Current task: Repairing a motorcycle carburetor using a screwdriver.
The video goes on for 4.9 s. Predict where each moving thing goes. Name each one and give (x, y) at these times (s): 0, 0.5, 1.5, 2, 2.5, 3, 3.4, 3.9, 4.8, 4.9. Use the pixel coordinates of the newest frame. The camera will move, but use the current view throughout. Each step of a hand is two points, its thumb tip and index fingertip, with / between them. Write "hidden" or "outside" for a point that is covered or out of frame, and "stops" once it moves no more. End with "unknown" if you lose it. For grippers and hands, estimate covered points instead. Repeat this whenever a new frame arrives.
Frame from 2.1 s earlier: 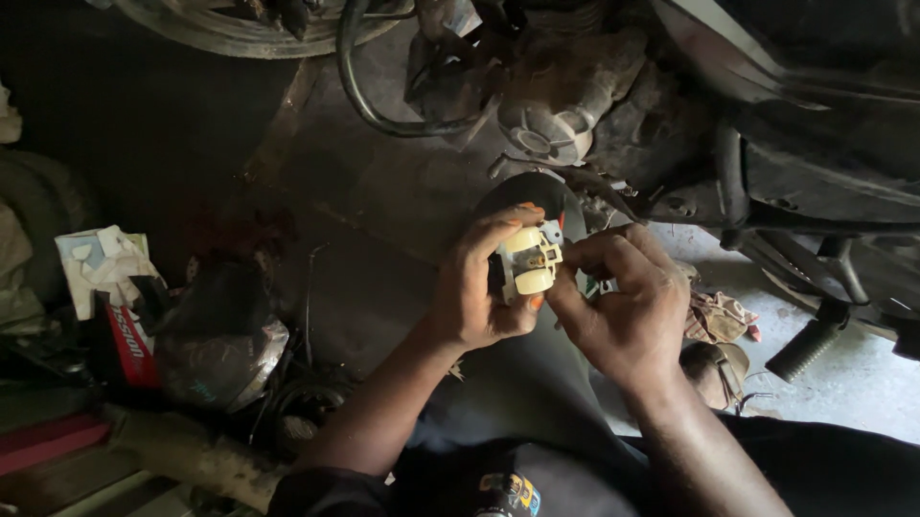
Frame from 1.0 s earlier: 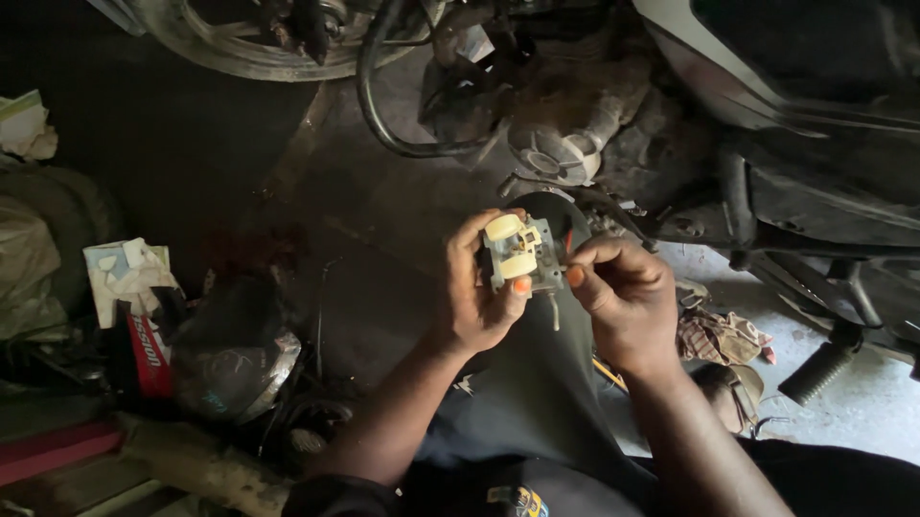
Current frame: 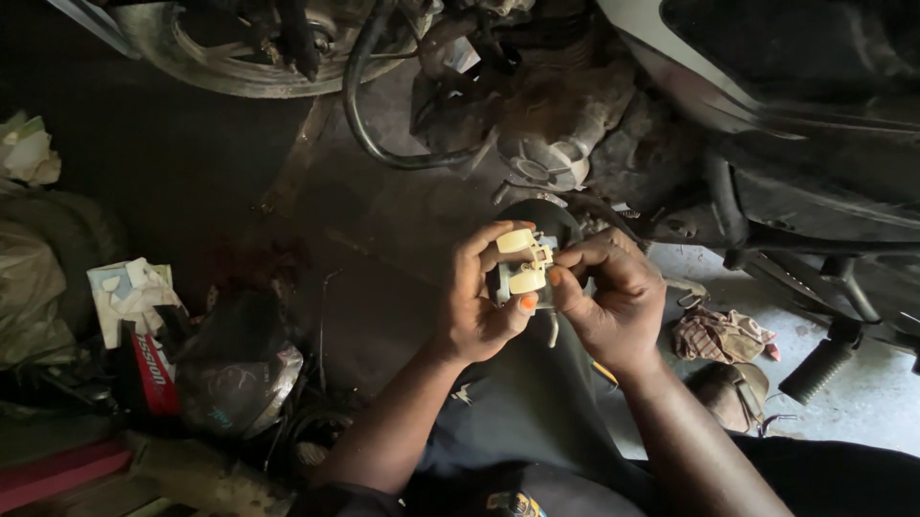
metal carburetor with cream floats: (526, 267) (526, 267) (535, 281) (531, 285) (532, 284) (531, 281) (531, 283) (530, 281) (523, 272) (523, 272)
left hand: (533, 302)/(505, 226) (531, 300)/(504, 226) (541, 316)/(525, 237) (542, 321)/(525, 240) (541, 319)/(525, 237) (540, 318)/(525, 239) (541, 317)/(524, 240) (541, 315)/(524, 241) (525, 308)/(508, 228) (527, 306)/(510, 228)
right hand: (552, 273)/(563, 262) (550, 275)/(564, 260) (580, 283)/(573, 270) (583, 285)/(573, 270) (583, 283)/(575, 272) (581, 282)/(572, 271) (581, 281)/(573, 272) (574, 279)/(567, 268) (556, 291)/(566, 252) (556, 294)/(566, 253)

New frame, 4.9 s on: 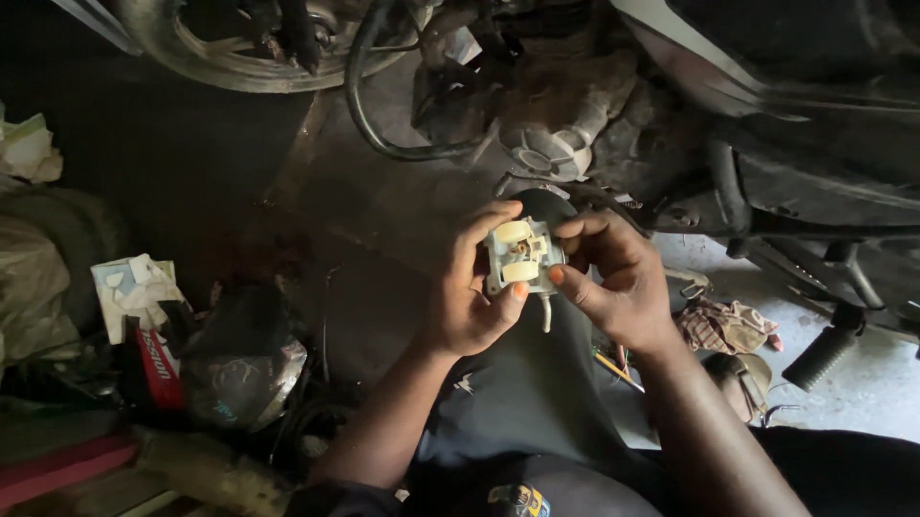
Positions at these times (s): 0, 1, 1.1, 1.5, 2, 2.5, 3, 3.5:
metal carburetor with cream floats: (522, 256) (525, 267) (525, 267) (525, 270) (525, 274) (524, 275) (527, 274) (526, 282)
left hand: (525, 289)/(506, 211) (529, 300)/(511, 228) (528, 300)/(509, 228) (529, 303)/(511, 232) (528, 304)/(512, 236) (528, 307)/(513, 239) (532, 306)/(518, 236) (533, 321)/(509, 247)
right hand: (557, 277)/(566, 235) (556, 293)/(567, 242) (557, 294)/(568, 243) (555, 297)/(565, 243) (550, 298)/(556, 260) (550, 298)/(554, 270) (550, 291)/(553, 264) (621, 247)/(624, 224)

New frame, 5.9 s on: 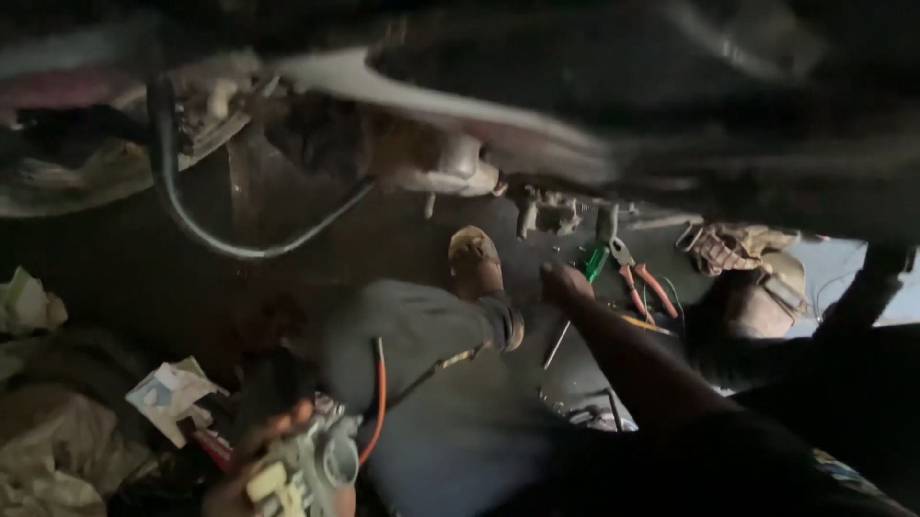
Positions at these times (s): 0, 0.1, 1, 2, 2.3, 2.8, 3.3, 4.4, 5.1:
metal carburetor with cream floats: hidden hidden (334, 480) (321, 473) (305, 485) (332, 497) (348, 493) (381, 493) (371, 500)
small metal float pin: hidden hidden hidden hidden hidden (423, 426) (410, 426) (397, 429) (402, 426)
right hand: (539, 290)/(542, 279) (543, 289)/(541, 276) (539, 293)/(531, 286) (472, 370)/(469, 361) (508, 318)/(487, 304) (445, 415)/(432, 396) (423, 438)/(413, 416) (415, 442)/(409, 424) (412, 441)/(405, 411)

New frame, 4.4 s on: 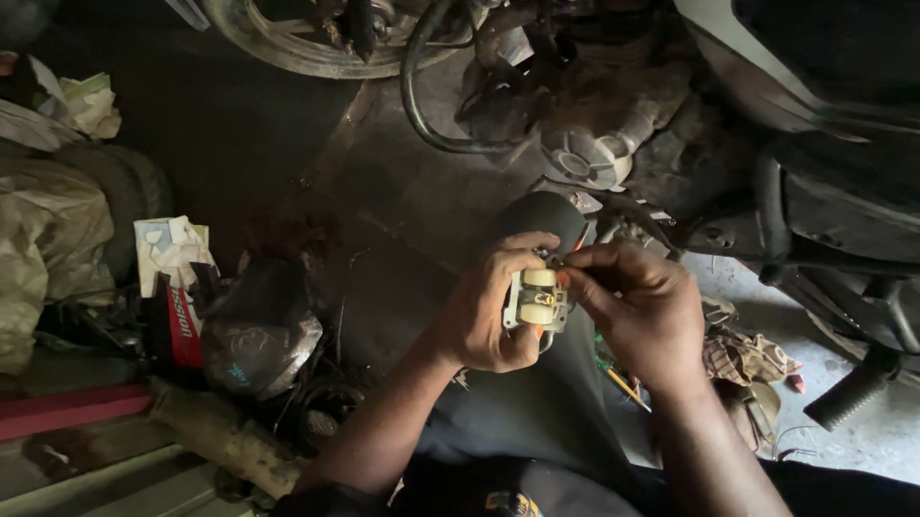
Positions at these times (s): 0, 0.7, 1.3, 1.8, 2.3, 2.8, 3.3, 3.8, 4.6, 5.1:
metal carburetor with cream floats: (538, 297) (534, 295) (527, 293) (526, 293) (526, 296) (523, 291) (518, 289) (517, 290) (515, 286) (527, 288)
left hand: (542, 322)/(536, 258) (540, 322)/(532, 254) (530, 321)/(525, 253) (528, 327)/(522, 254) (526, 323)/(517, 257) (526, 324)/(515, 255) (522, 319)/(510, 251) (520, 323)/(509, 253) (527, 320)/(511, 252) (530, 323)/(512, 249)
right hand: (568, 279)/(571, 264) (564, 279)/(562, 258) (563, 298)/(556, 257) (563, 303)/(555, 260) (562, 300)/(553, 262) (559, 313)/(551, 259) (548, 309)/(546, 268) (545, 313)/(544, 272) (543, 307)/(545, 273) (549, 310)/(560, 274)

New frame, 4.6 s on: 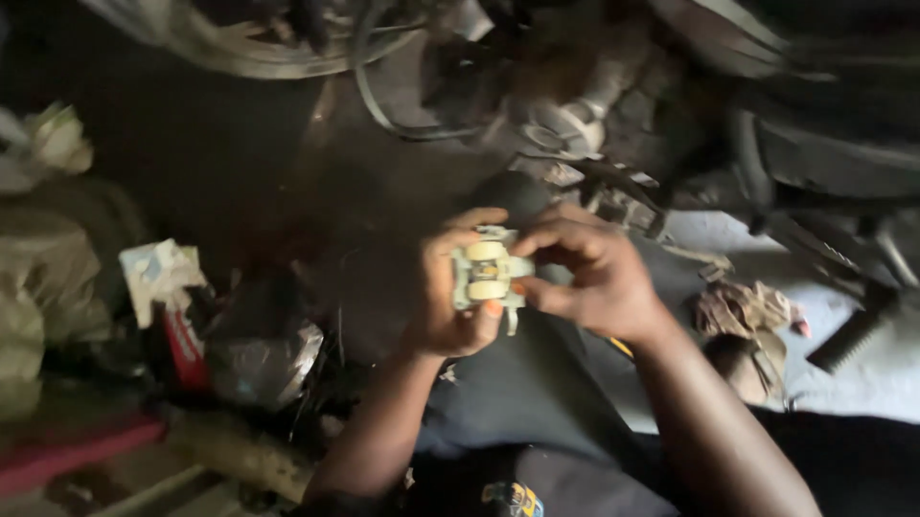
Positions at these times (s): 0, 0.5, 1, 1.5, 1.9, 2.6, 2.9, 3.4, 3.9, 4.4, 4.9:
metal carburetor with cream floats: (489, 271) (499, 272) (482, 270) (482, 266) (472, 272) (441, 249) (419, 227) (419, 219) (438, 207) (457, 201) (463, 207)
left hand: (503, 305)/(480, 237) (506, 307)/(480, 234) (485, 295)/(464, 224) (479, 296)/(453, 223) (468, 304)/(435, 231) (433, 273)/(402, 219) (399, 247)/(379, 187) (396, 235)/(389, 195) (416, 223)/(397, 170) (451, 213)/(431, 167) (461, 218)/(427, 163)
right hand: (521, 289)/(517, 255) (525, 292)/(530, 254) (582, 245)/(583, 238) (555, 238)/(560, 196) (599, 303)/(597, 296) (589, 314)/(585, 308) (601, 313)/(603, 311) (610, 272)/(616, 272) (600, 266)/(601, 270) (601, 264)/(607, 267) (594, 271)/(597, 270)

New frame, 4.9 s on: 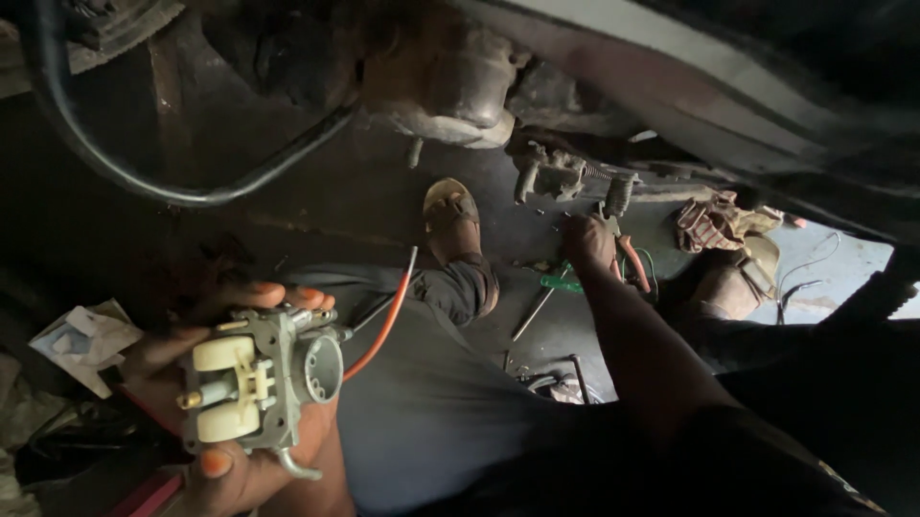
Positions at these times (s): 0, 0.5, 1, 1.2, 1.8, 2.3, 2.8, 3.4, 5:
metal carburetor with cream floats: (262, 379) (322, 376) outside outside outside (646, 499) (628, 466) (624, 479) hidden
left hand: (233, 438)/(200, 312) (211, 446)/(307, 288) outside/(682, 458) outside/(721, 453) outside/(723, 424) (623, 490)/(698, 400) (598, 441)/(685, 382) (599, 466)/(675, 387) unknown
right hand: (565, 235)/(568, 233) (567, 257)/(573, 254) (702, 412)/(692, 391) (730, 417)/(729, 398) (725, 404)/(728, 375) (718, 396)/(712, 369) (721, 400)/(712, 370) (737, 410)/(721, 376) (703, 453)/(700, 415)

